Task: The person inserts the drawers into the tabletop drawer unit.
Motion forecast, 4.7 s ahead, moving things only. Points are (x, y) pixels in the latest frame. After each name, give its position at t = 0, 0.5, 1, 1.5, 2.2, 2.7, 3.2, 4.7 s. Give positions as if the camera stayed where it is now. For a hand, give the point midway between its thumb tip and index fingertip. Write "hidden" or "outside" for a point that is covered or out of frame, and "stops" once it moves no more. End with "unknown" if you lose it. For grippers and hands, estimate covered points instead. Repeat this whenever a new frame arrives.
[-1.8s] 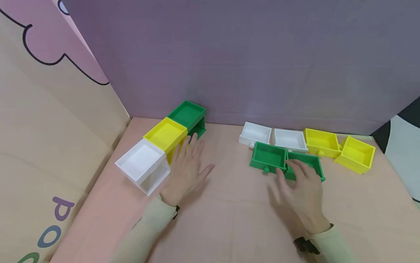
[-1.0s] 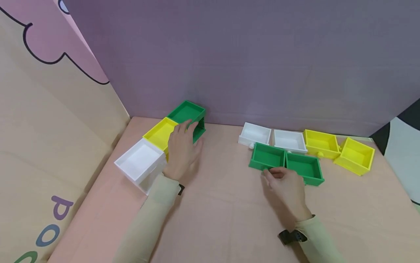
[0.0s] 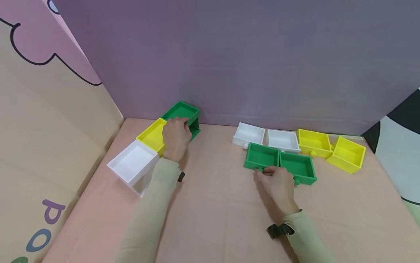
green plastic drawer: (262, 158) (258, 160) (246, 160) (236, 158) (224, 147) (214, 144) (208, 141) (199, 138)
right hand: (265, 170) (265, 170) (259, 169) (251, 165) (239, 154) (230, 149) (224, 145) (215, 142)

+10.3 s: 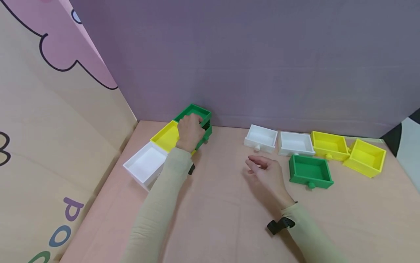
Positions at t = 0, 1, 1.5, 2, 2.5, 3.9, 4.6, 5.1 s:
green plastic drawer: (310, 172) (310, 172) (310, 170) (310, 170) (310, 171) (304, 168) (296, 165) (288, 163)
right hand: (254, 158) (295, 172) (314, 179) (315, 183) (315, 184) (310, 181) (306, 178) (299, 175)

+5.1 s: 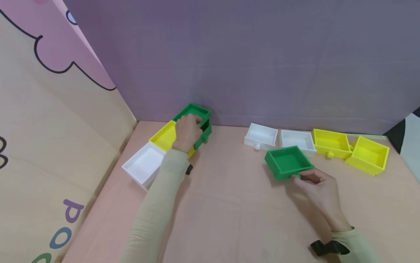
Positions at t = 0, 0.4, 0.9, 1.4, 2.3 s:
green plastic drawer: (289, 162) (280, 160) (269, 157) (258, 154) (242, 148)
right hand: (300, 174) (292, 172) (282, 169) (272, 166) (256, 158)

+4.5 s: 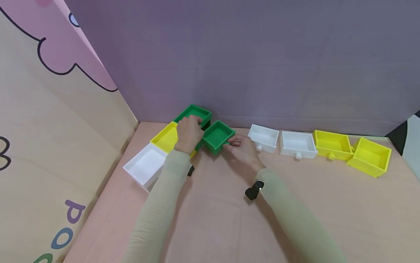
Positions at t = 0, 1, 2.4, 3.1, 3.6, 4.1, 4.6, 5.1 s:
green plastic drawer: (218, 136) (214, 134) (212, 134) (211, 134) (212, 134) (210, 133) (210, 131) (209, 130)
right hand: (233, 144) (230, 141) (227, 141) (226, 138) (226, 138) (225, 136) (223, 135) (219, 134)

